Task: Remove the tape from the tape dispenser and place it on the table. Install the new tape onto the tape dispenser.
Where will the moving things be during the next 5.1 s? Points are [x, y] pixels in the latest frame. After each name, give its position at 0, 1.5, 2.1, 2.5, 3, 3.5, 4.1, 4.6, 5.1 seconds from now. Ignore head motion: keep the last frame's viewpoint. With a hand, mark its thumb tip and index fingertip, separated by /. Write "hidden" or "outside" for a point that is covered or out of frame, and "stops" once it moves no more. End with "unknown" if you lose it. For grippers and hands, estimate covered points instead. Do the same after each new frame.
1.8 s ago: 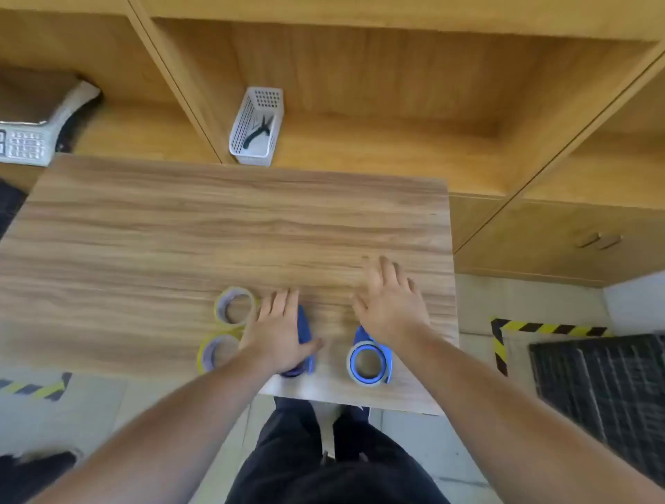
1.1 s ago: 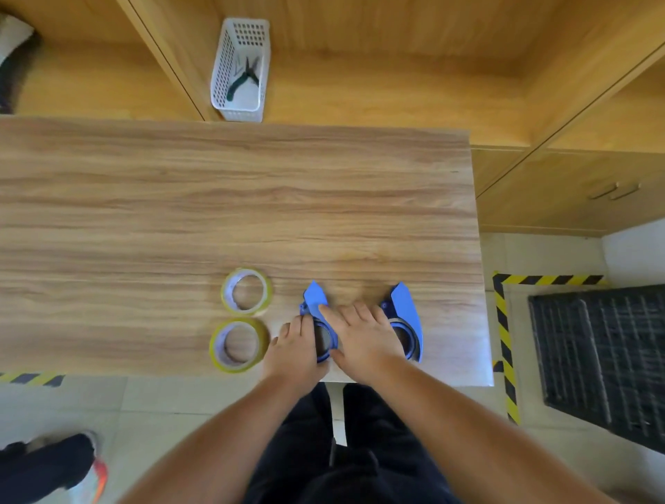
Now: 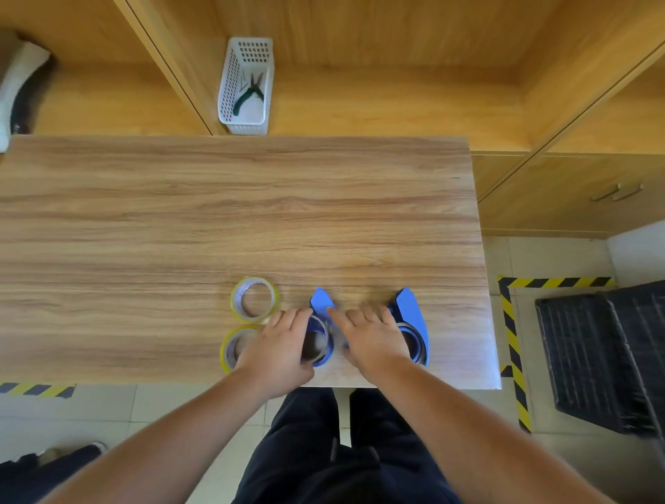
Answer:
used tape roll with red print: [309, 338] [328, 242] stops
used tape roll with white core: [408, 343] [403, 345] [402, 346] [402, 349] [409, 310] [397, 248] stops
left hand: [308, 357]/[310, 306] [410, 369]/[392, 316] [402, 370]/[398, 316] [399, 368]/[401, 315] [414, 330]/[410, 273] [407, 269]/[396, 225] [403, 265]/[391, 221] [285, 307]/[250, 263] [270, 319]/[254, 271]
right hand: [342, 341]/[334, 299] [427, 340]/[425, 304] [438, 344]/[426, 305] [439, 341]/[429, 303] [451, 336]/[454, 297] [468, 351]/[472, 315] [441, 340]/[433, 305] [376, 361]/[361, 331] [346, 347]/[334, 310]

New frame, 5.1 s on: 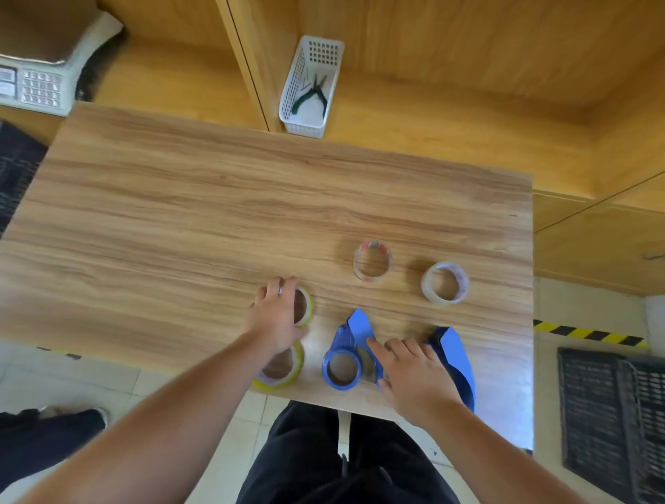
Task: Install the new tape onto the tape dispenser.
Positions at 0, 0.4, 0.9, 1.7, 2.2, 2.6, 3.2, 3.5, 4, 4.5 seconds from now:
blue tape dispenser: [454, 366] [454, 366] [454, 366] [454, 366] [454, 366] [431, 374] [448, 363] [437, 373] stops
yellow tape roll: [293, 306] [326, 348] [340, 370] stops
yellow tape roll: [277, 364] [277, 364] [277, 364] [277, 364] [278, 357] [290, 351] [436, 391] [439, 393] [435, 388] [430, 391]
left hand: [304, 331]/[294, 279] [331, 374]/[329, 313] [350, 397]/[343, 338] [341, 366]/[318, 325] [290, 386]/[279, 327] [306, 384]/[286, 320] [449, 421]/[447, 352] [449, 425]/[450, 360] [442, 417]/[442, 357] [434, 389]/[414, 344]
right hand: [380, 378]/[372, 336] [381, 375]/[372, 335] [386, 376]/[371, 335] [389, 373]/[370, 332] [401, 373]/[381, 334] [451, 377]/[434, 340] [481, 391]/[468, 351] [483, 390]/[469, 350] [480, 395]/[468, 351] [476, 388]/[469, 348]

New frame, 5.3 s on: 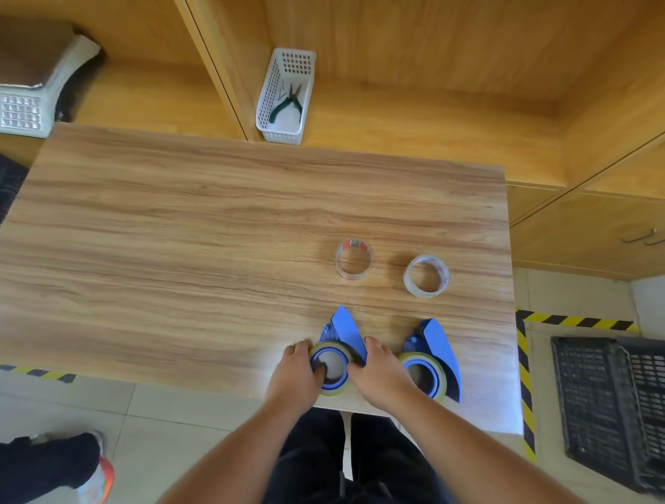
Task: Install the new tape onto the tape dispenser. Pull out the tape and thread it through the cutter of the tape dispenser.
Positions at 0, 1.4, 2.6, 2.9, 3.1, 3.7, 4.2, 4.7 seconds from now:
blue tape dispenser: [340, 347] [376, 278] [361, 292] [351, 313] [339, 322] [354, 312] [354, 325] [361, 340]
yellow tape roll: [332, 368] [364, 310] [376, 339] [370, 354] [372, 355] [376, 352] [371, 378] [389, 399]
left hand: [322, 363]/[311, 342] [350, 302]/[340, 297] [343, 302]/[346, 307] [343, 294]/[345, 305] [357, 291]/[359, 298] [352, 260]/[347, 268] [306, 229]/[303, 240] [349, 302]/[364, 304]
right hand: [351, 363]/[364, 345] [380, 304]/[375, 286] [368, 337]/[350, 334] [361, 359]/[345, 353] [363, 367]/[357, 363] [370, 365]/[354, 362] [376, 382]/[346, 373] [369, 396]/[330, 361]

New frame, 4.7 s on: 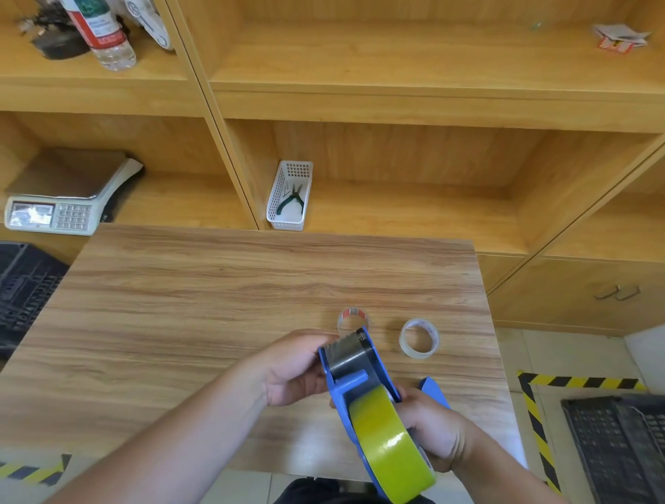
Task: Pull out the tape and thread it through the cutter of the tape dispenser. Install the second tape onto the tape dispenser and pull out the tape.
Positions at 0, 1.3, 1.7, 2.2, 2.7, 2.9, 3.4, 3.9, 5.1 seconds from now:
blue tape dispenser: [364, 393] [335, 396] [329, 397] [326, 398] [340, 397] [352, 391] stops
blue tape dispenser: [433, 396] [433, 396] [433, 396] [433, 396] [433, 396] [433, 396] [434, 413] [440, 407] [421, 390]
yellow tape roll: [392, 445] [334, 429] [332, 432] [329, 433] [336, 429] [330, 430] stops
yellow tape roll: [423, 444] [423, 444] [423, 444] [423, 444] [423, 444] [423, 444] [425, 440] [432, 437] [420, 418]
left hand: [351, 355]/[363, 356] [299, 408]/[310, 407] [307, 412]/[314, 411] [304, 410]/[315, 412] [333, 399]/[333, 388] [383, 409]/[382, 395] [417, 432]/[396, 407] [427, 432]/[412, 423] [417, 413]/[408, 387]
right hand: [373, 434]/[339, 409] [340, 417]/[343, 406] [341, 419]/[350, 393] [339, 421]/[350, 398] [378, 398]/[383, 367] [434, 397]/[446, 370] [429, 432]/[444, 398] [439, 427]/[440, 394] [417, 420]/[399, 410]

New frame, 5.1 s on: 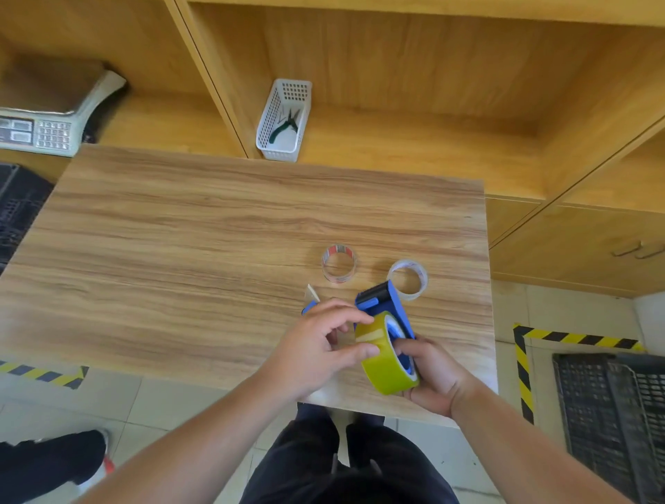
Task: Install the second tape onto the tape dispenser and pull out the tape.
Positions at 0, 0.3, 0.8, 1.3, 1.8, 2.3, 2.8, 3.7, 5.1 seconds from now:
blue tape dispenser: [387, 324] [378, 333] [355, 360] [357, 366] [358, 365] [354, 383] [364, 385] [397, 364] [386, 354]
yellow tape roll: [387, 353] [381, 364] [368, 397] [375, 407] [376, 409] [381, 434] [394, 440] [384, 389] [377, 372]
left hand: [378, 347]/[374, 321] [361, 339]/[363, 333] [344, 330]/[340, 336] [351, 314]/[350, 318] [328, 300]/[328, 306] [329, 346]/[335, 349] [356, 346]/[365, 351] [338, 358]/[347, 362] [365, 372]/[356, 355]
right hand: [384, 355]/[367, 344] [374, 362]/[360, 359] [365, 396]/[344, 380] [367, 400]/[347, 387] [368, 400]/[347, 385] [372, 421]/[347, 403] [359, 420]/[344, 406] [387, 382]/[386, 370] [388, 367]/[401, 353]

